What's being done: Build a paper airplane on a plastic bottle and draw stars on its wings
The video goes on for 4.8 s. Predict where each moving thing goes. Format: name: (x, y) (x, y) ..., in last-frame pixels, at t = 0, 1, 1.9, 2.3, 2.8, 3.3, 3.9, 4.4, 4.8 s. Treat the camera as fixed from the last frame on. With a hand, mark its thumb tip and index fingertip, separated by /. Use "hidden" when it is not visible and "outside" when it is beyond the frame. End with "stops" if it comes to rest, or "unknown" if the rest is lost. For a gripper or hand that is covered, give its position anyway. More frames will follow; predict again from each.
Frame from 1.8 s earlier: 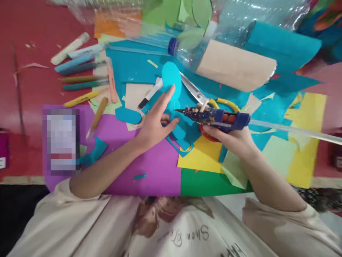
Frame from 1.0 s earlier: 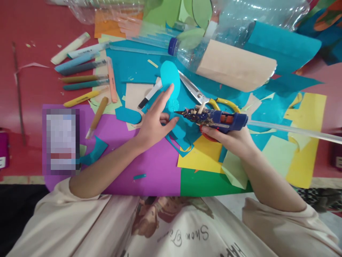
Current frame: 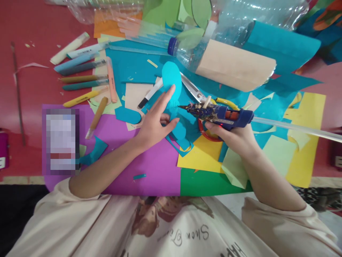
dark blue hot glue gun: (224, 114) (224, 118) (222, 119) (227, 113) (309, 118) (305, 120) stops
blue paper propeller cutout: (174, 106) (177, 109) (175, 108) (174, 106) (172, 107) (168, 105) (162, 103) (149, 100) (157, 107)
plastic bottle wrapped in peach paper: (224, 61) (224, 61) (224, 61) (224, 61) (224, 61) (224, 61) (219, 70) (223, 88) (224, 129)
left hand: (179, 118)/(175, 84) (180, 121)/(180, 90) (180, 119)/(177, 86) (179, 118)/(175, 84) (175, 119)/(173, 84) (168, 116)/(169, 84) (165, 114)/(163, 78) (154, 112)/(149, 74) (161, 119)/(159, 84)
right hand: (200, 124)/(205, 122) (199, 126)/(206, 125) (199, 128)/(204, 125) (202, 124)/(209, 121) (278, 125)/(297, 127) (302, 104)/(299, 103) (213, 80)/(220, 55) (208, 109)/(229, 80) (226, 140)/(225, 118)

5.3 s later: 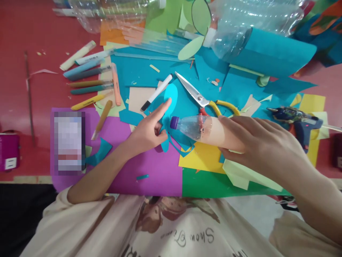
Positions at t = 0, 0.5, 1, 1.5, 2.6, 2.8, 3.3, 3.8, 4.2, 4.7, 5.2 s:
blue paper propeller cutout: (168, 120) (169, 122) (169, 122) (178, 108) (177, 111) (177, 111) (179, 110) (177, 110) (171, 125) (169, 122) (170, 123)
plastic bottle wrapped in peach paper: (217, 131) (215, 131) (214, 132) (221, 132) (219, 139) (219, 140) (220, 139) (218, 139) (210, 147) stops
left hand: (166, 132)/(175, 100) (163, 135)/(178, 101) (164, 135)/(179, 104) (160, 118)/(171, 98) (166, 124)/(177, 113) (167, 127)/(177, 115) (157, 118)/(169, 107) (159, 119)/(170, 111) (166, 127)/(181, 115) (152, 125)/(162, 102) (162, 139)/(175, 113)
right hand: (224, 142)/(218, 122) (225, 140)/(216, 120) (221, 141)/(217, 121) (227, 142)/(226, 123) (217, 148)/(219, 126) (215, 149)/(217, 126) (217, 148)/(221, 129) (216, 149)/(220, 124) (208, 156)/(210, 136) stops

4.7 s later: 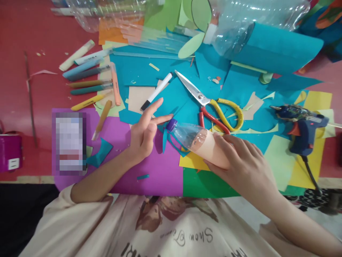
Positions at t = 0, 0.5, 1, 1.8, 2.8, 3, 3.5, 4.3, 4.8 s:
blue paper propeller cutout: (169, 122) (170, 122) (171, 121) (169, 122) (172, 162) (172, 162) (155, 138) (130, 86) (130, 86)
plastic bottle wrapped in peach paper: (211, 146) (210, 146) (211, 146) (210, 146) (178, 108) (179, 105) (176, 81) (183, 60) (183, 60)
left hand: (152, 125)/(162, 101) (161, 139)/(175, 113) (161, 143)/(174, 113) (153, 130)/(174, 114) (162, 128)/(168, 113) (175, 182)/(190, 155) (159, 136)/(173, 127) (129, 122)/(128, 119) (136, 125)/(126, 127)
right hand: (208, 156)/(211, 136) (207, 157)/(212, 137) (208, 155)/(212, 134) (209, 156)/(213, 135) (201, 114)/(202, 96) (199, 114)/(201, 99) (199, 129)/(197, 104) (200, 120)/(196, 111) (167, 112)/(152, 98)

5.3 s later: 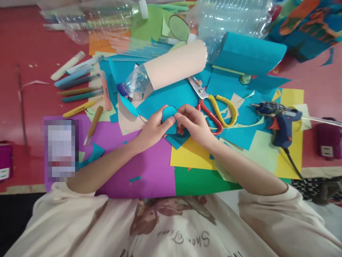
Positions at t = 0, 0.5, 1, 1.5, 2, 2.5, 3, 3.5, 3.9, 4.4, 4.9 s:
rounded blue paper strip: (170, 116) (171, 113) (169, 112) (171, 111) (174, 108) (173, 110) (173, 118) (169, 119) stops
left hand: (177, 117)/(168, 120) (174, 113)/(162, 119) (171, 111)/(160, 119) (173, 110)/(163, 119) (173, 111)/(167, 117) (173, 118)/(167, 120) (173, 119)/(164, 119) (174, 122)/(167, 120) (172, 117)/(164, 124) (173, 116)/(166, 126) (173, 121)/(166, 126)
right hand: (175, 114)/(177, 120) (175, 113)/(180, 123) (171, 117)/(177, 126) (173, 114)/(179, 122) (175, 112)/(182, 118) (176, 112)/(181, 119) (173, 119)/(180, 118) (169, 121)/(180, 126) (169, 120)/(178, 125) stops

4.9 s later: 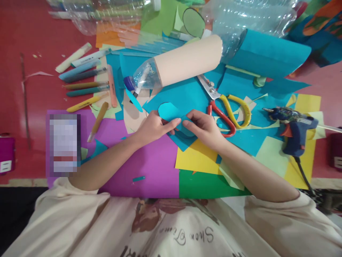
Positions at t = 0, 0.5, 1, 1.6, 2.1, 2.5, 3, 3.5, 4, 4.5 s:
left hand: (181, 122)/(173, 126) (183, 117)/(174, 126) (179, 116)/(164, 125) (180, 114)/(167, 127) (184, 120)/(169, 127) (182, 120)/(167, 130) (183, 121)/(167, 128) (173, 112)/(171, 102) (175, 111)/(169, 103) (180, 122)/(179, 119)
right hand: (180, 121)/(187, 127) (187, 114)/(190, 122) (181, 120)/(187, 125) (183, 119)/(189, 122) (180, 122)/(191, 123) (177, 123)/(191, 125) (180, 121)/(191, 126) (178, 124)/(190, 129) (177, 124)/(190, 129) (179, 122)/(190, 126)

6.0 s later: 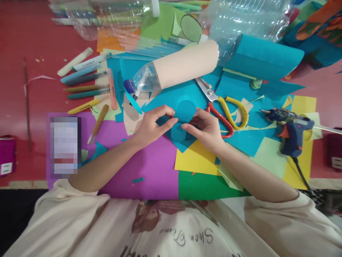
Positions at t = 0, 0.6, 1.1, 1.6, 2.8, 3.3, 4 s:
rounded blue paper strip: (182, 121) (181, 129) (182, 128) (183, 126) (183, 125) (181, 121) (181, 121)
left hand: (178, 119)/(171, 122) (182, 126)/(174, 122) (187, 126)/(167, 131) (190, 130)/(163, 132) (185, 125)/(162, 131) (180, 119)/(168, 133) (179, 118)/(167, 134)
right hand: (179, 127)/(186, 121) (184, 119)/(196, 124) (187, 116)/(194, 122) (188, 117)/(196, 122) (188, 115)/(193, 120) (182, 121)/(189, 124) (183, 120)/(189, 126)

